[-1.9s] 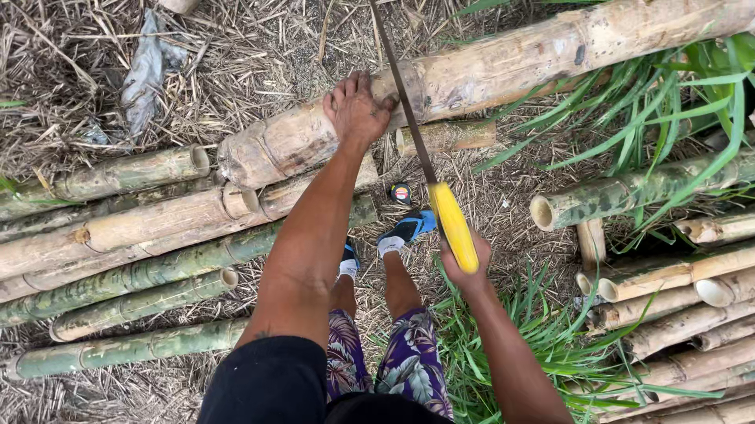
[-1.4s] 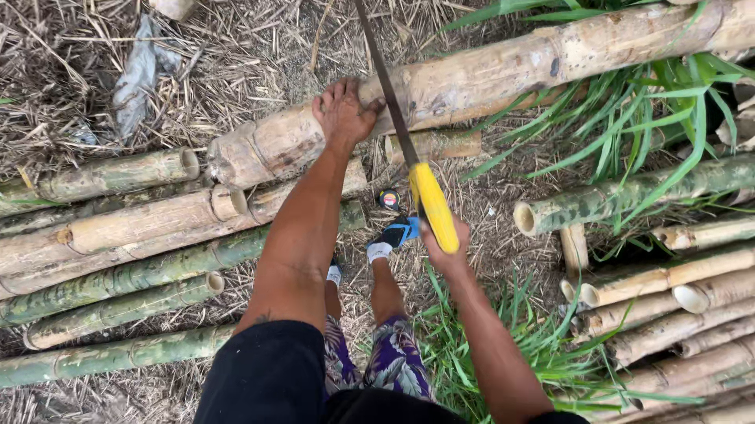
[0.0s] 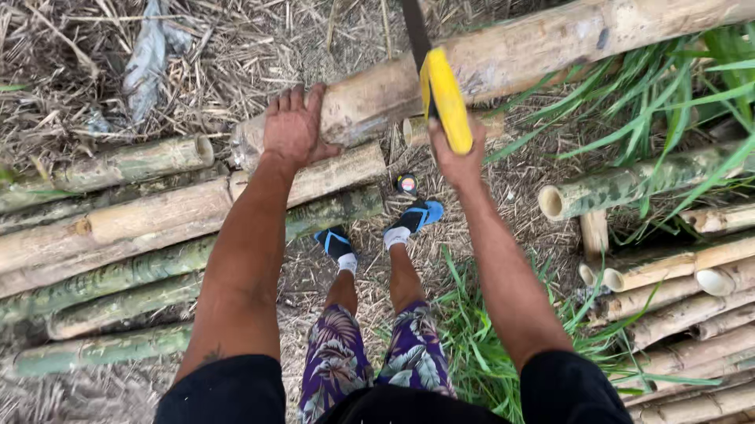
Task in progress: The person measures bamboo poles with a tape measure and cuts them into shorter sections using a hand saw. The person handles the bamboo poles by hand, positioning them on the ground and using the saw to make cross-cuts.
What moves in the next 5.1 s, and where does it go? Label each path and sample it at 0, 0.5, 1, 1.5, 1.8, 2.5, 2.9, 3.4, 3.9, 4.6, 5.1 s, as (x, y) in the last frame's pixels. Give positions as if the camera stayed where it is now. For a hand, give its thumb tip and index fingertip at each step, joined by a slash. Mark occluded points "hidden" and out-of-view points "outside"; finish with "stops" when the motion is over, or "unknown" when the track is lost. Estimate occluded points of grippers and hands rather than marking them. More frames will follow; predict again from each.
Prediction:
hand saw with yellow handle: (433, 65) (447, 115) (480, 252) (442, 102) (484, 245) (471, 199) (497, 269) (476, 216) (456, 142) (483, 255) (463, 187)
left hand: (341, 165)/(316, 90) (354, 183)/(330, 111) (349, 171)/(324, 100) (348, 166)/(323, 92) (352, 159)/(326, 85) (354, 163)/(329, 84) (359, 162)/(333, 89) (353, 163)/(330, 88) (357, 168)/(334, 91) (352, 169)/(331, 98) (353, 162)/(332, 93)
right hand: (431, 136)/(435, 133) (448, 189)/(450, 189) (484, 295)/(484, 281) (445, 171)/(447, 170) (488, 294)/(488, 280) (479, 250)/(478, 244) (505, 327)/(507, 316) (484, 275)/(483, 270) (461, 205)/(462, 204) (492, 321)/(492, 309) (470, 252)/(471, 246)

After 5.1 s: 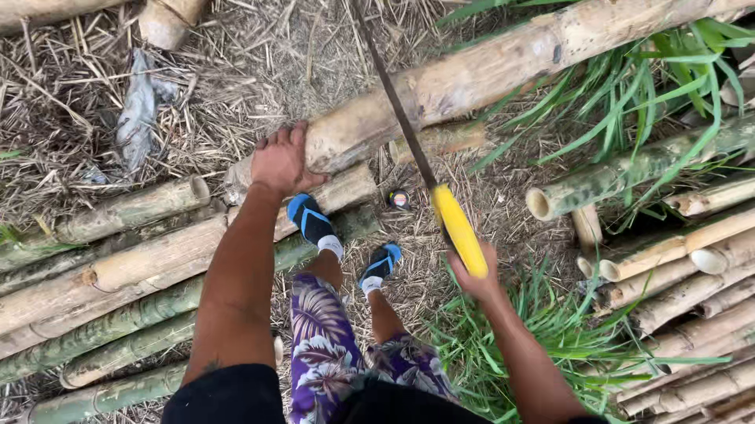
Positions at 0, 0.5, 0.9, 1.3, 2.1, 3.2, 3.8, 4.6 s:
hand saw with yellow handle: (436, 192) (420, 133) (413, 105) (475, 270) (405, 79) (403, 102) (414, 126) (404, 104)
right hand: (451, 254)/(452, 248) (436, 199)/(438, 192) (425, 168)/(430, 166) (492, 320)/(489, 302) (417, 156)/(421, 153) (415, 163)/(420, 164) (429, 189)/(427, 185) (420, 184)/(424, 181)

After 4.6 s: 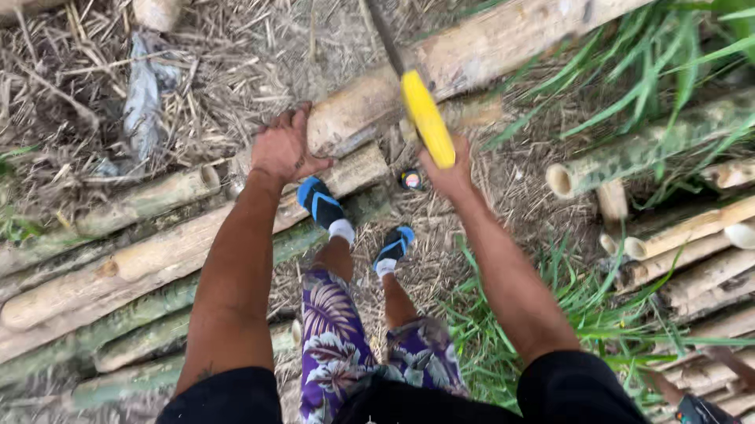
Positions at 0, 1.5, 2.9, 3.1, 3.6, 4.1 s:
hand saw with yellow handle: (409, 80) (475, 218) (423, 210) (401, 159) (398, 140) (411, 158)
left hand: (333, 167)/(302, 103) (341, 153)/(311, 88) (327, 217)/(297, 161) (336, 217)/(304, 164) (345, 215)/(316, 162) (338, 207)/(310, 149)
right hand: (423, 165)/(428, 162) (485, 278)/(488, 278) (433, 262)/(436, 257) (417, 219)/(419, 205) (416, 204)/(418, 198) (428, 222)/(430, 217)

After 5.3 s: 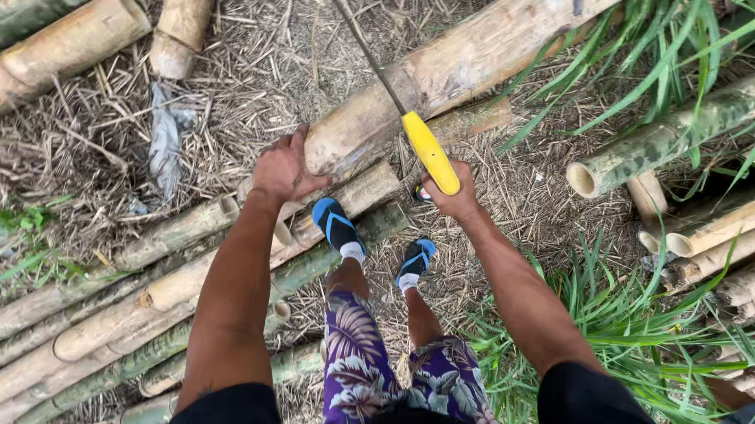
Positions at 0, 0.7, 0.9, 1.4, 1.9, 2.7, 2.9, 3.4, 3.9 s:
hand saw with yellow handle: (409, 120) (421, 159) (488, 265) (483, 257) (448, 203) (469, 244) (398, 124) (391, 129) (422, 142)
left hand: (329, 178)/(297, 122) (326, 183)/(293, 121) (326, 184)/(290, 124) (327, 185)/(294, 126) (321, 182)/(286, 119) (321, 186)/(287, 126) (320, 188)/(285, 128) (321, 192)/(284, 132) (331, 183)/(297, 122)
right hand: (428, 179)/(428, 176) (444, 221)/(446, 219) (515, 335)/(514, 328) (508, 324)/(506, 315) (469, 266)/(474, 260) (494, 301)/(489, 290) (416, 190)/(424, 192) (413, 187)/(410, 185) (434, 198)/(440, 200)

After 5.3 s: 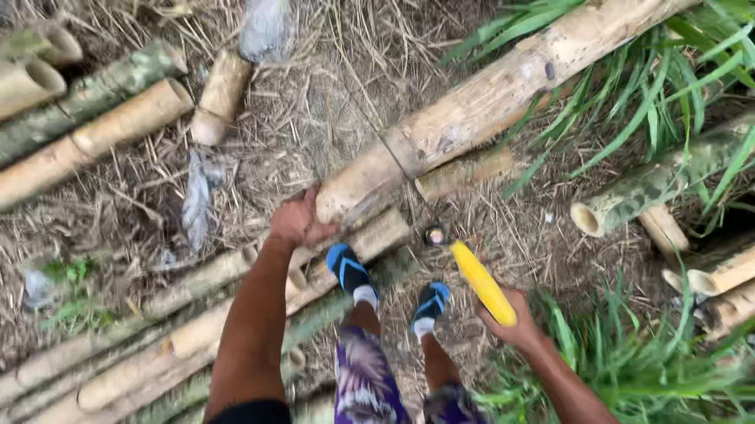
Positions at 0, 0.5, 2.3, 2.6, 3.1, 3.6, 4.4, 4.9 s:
hand saw with yellow handle: (455, 246) (435, 213) (461, 245) (415, 164) (453, 232) (497, 314) (418, 172) (419, 178)
right hand: (487, 294)/(481, 290) (458, 278)/(459, 270) (486, 310)/(488, 300) (448, 242)/(449, 235) (470, 283)/(472, 279) (508, 357)/(505, 346) (445, 250)/(444, 238) (440, 240)/(445, 234)

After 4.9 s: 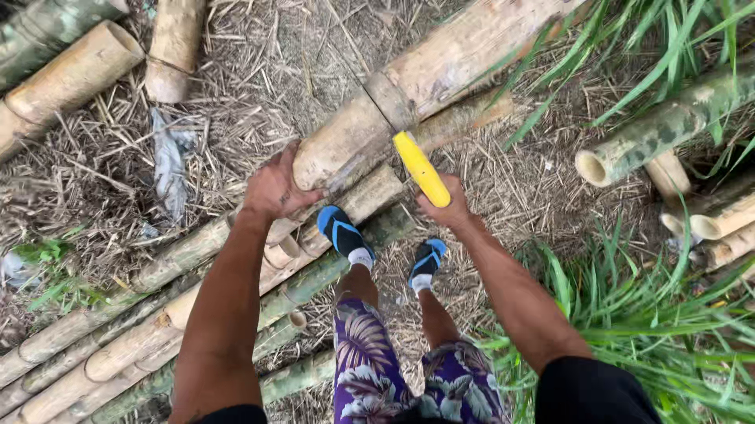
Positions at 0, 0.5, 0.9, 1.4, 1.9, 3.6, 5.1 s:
hand saw with yellow handle: (400, 139) (407, 144) (505, 287) (497, 276) (457, 250) (446, 221) (442, 194)
left hand: (317, 194)/(285, 138) (318, 190)/(286, 133) (322, 184)/(286, 128) (324, 192)/(295, 134) (316, 212)/(286, 160) (331, 210)/(298, 153) (328, 206)/(298, 147)
right hand: (425, 204)/(431, 197) (437, 212)/(440, 208) (527, 344)/(522, 334) (514, 325)/(512, 313) (489, 294)/(486, 292) (476, 274)/(474, 268) (464, 254)/(465, 252)

